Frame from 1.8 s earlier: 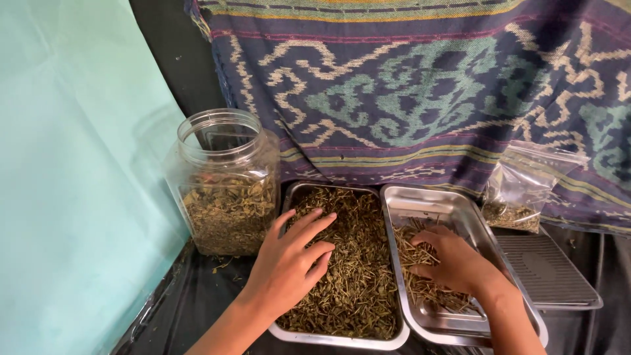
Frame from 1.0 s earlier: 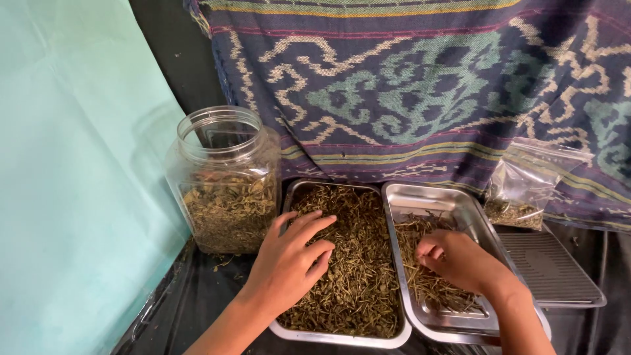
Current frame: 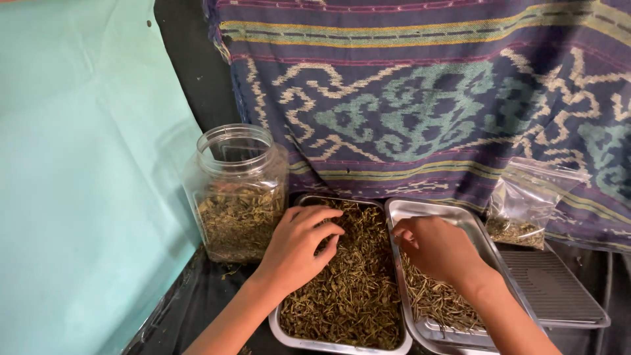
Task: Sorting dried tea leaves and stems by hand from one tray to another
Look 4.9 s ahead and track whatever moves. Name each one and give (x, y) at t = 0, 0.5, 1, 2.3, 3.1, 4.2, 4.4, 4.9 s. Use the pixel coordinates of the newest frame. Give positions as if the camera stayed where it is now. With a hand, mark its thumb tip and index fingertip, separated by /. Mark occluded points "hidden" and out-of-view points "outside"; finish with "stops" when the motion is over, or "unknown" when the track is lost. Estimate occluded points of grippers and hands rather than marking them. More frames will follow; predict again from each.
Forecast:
dried tea leaf piece: hidden hidden hidden (356, 245) (342, 228) hidden hidden hidden
left hand: (337, 239)/(343, 233) (328, 234)/(342, 220) (332, 237)/(342, 223) (357, 257)/(353, 240) (340, 232)/(343, 224) (266, 141)/(277, 140) (345, 250)/(346, 239) (338, 295)/(332, 287)
right hand: (406, 239)/(391, 234) (370, 238)/(360, 251) (362, 261)/(357, 245) (361, 245)/(360, 241) (365, 238)/(364, 234) (368, 264)/(367, 257) (372, 261)/(373, 255) (368, 265)/(367, 259)

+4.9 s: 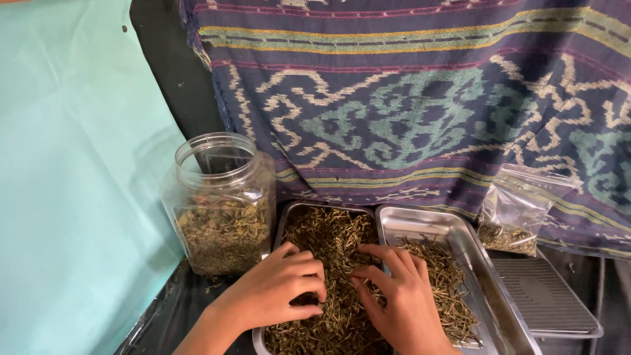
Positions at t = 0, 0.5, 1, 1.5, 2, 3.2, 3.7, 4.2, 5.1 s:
dried tea leaf piece: hidden (334, 286) (342, 284) (230, 136) hidden hidden hidden hidden hidden
dried tea leaf piece: hidden hidden hidden hidden hidden hidden (355, 274) (350, 287) (225, 148)
left hand: (324, 313)/(318, 304) (334, 288)/(332, 278) (340, 286)/(341, 279) (225, 140)/(224, 138) (312, 246)/(320, 235) (337, 281)/(342, 275) (345, 285)/(351, 264) (353, 296)/(350, 281) (222, 152)/(225, 161)
right hand: (355, 281)/(354, 275) (336, 304)/(334, 287) (343, 292)/(336, 287) (352, 279)/(349, 277) (346, 293)/(346, 285) (367, 284)/(364, 276) (358, 279)/(353, 275) (350, 288)/(346, 290) (359, 274)/(352, 273)

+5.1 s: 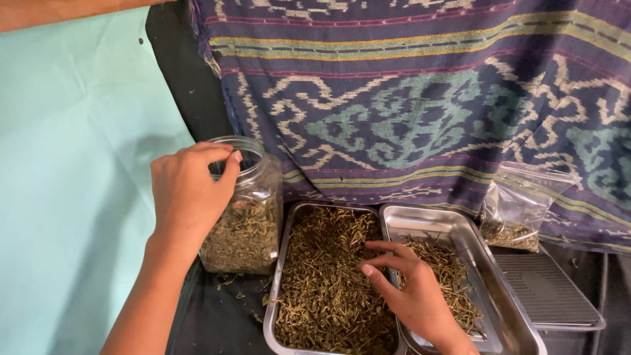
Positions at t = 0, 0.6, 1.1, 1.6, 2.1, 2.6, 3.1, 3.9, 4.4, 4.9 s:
dried tea stem: hidden hidden hidden hidden (340, 284) (353, 273) (349, 274) (411, 259) hidden hidden
left hand: (233, 155)/(236, 163) (291, 306)/(291, 318) (330, 256)/(336, 243) (328, 264)/(334, 259) (332, 264)/(336, 256) (353, 286)/(349, 268) (343, 278)/(343, 275) (335, 272)/(331, 279) (336, 274)/(332, 279) (339, 276)/(338, 275)
right hand: (364, 268)/(358, 268) (362, 273)/(355, 271) (360, 279)/(355, 271) (356, 286)/(354, 280) (345, 288)/(343, 284) (358, 275)/(354, 273) (354, 277)/(350, 273) (413, 262)/(417, 267) (382, 286)/(377, 276) (373, 276)/(371, 274)

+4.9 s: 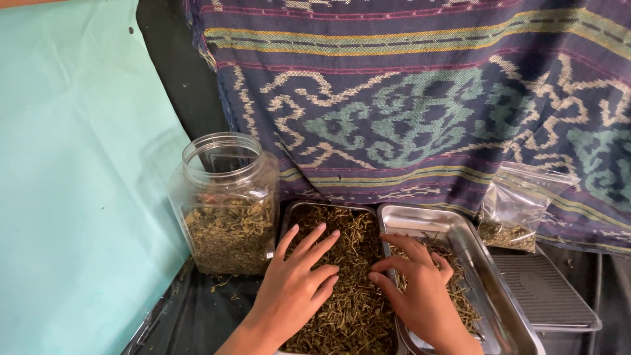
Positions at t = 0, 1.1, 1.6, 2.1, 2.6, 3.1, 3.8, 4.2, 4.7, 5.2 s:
dried tea stem: (370, 272) (356, 274) hidden hidden hidden hidden hidden hidden hidden hidden
dried tea leaf piece: hidden hidden hidden hidden hidden (359, 283) (334, 262) (231, 149) hidden hidden
left hand: (338, 278)/(337, 277) (345, 278)/(340, 283) (334, 273)/(331, 268) (331, 274)/(329, 276) (332, 275)/(328, 276) (355, 296)/(364, 267) (331, 256)/(330, 253) (233, 153)/(231, 160) (247, 159)/(255, 161) (335, 276)/(330, 274)
right hand: (372, 278)/(371, 276) (367, 276)/(365, 275) (351, 318)/(353, 316) (352, 317)/(352, 317) (345, 328)/(342, 321) (360, 288)/(356, 285) (367, 278)/(353, 270) (368, 276)/(352, 273) (367, 284)/(363, 282) (369, 286)/(365, 286)

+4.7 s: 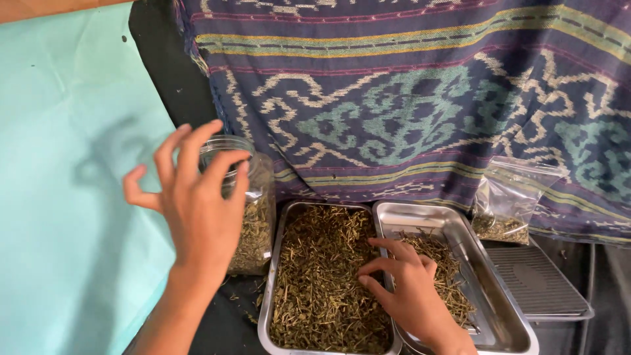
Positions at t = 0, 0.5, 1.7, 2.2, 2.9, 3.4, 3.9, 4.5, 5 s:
left hand: (239, 162)/(247, 163) (330, 273)/(326, 272) (327, 257)/(329, 249) (308, 259)/(313, 242) (319, 253)/(318, 248) (294, 244)/(306, 223) (284, 256)/(291, 242) (281, 257)/(284, 245) (331, 276)/(331, 260)
right hand: (361, 280)/(358, 278) (363, 282)/(360, 282) (382, 260)/(380, 258) (397, 260)/(397, 266) (376, 263)/(375, 261) (383, 264)/(383, 258) (395, 255)/(400, 255) (385, 263)/(385, 263) (377, 268)/(379, 264)

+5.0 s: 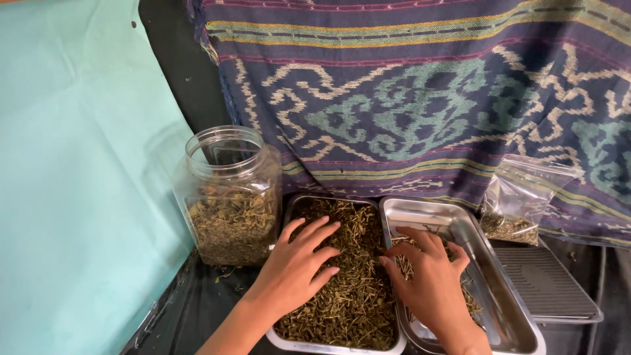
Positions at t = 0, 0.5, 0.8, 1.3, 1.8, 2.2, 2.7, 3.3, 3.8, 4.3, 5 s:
dried tea stem: hidden (377, 260) (374, 262) (359, 269) (416, 253) hidden hidden hidden hidden hidden hidden
left hand: (337, 270)/(338, 253) (285, 245)/(306, 228) (298, 251)/(304, 253) (356, 270)/(355, 265) (337, 265)/(331, 262) (355, 296)/(339, 281) (339, 268)/(333, 265) (335, 263)/(332, 255) (334, 261)/(329, 255) (332, 261)/(326, 251) (335, 259)/(335, 251)
right hand: (383, 263)/(385, 259) (378, 266)/(382, 262) (377, 269)/(378, 264) (364, 274)/(362, 271) (419, 257)/(420, 255) (371, 291)/(377, 285) (368, 301)/(369, 287) (385, 242)/(380, 226) (335, 211)/(352, 226) (336, 223)/(346, 242) (395, 238)/(380, 225)

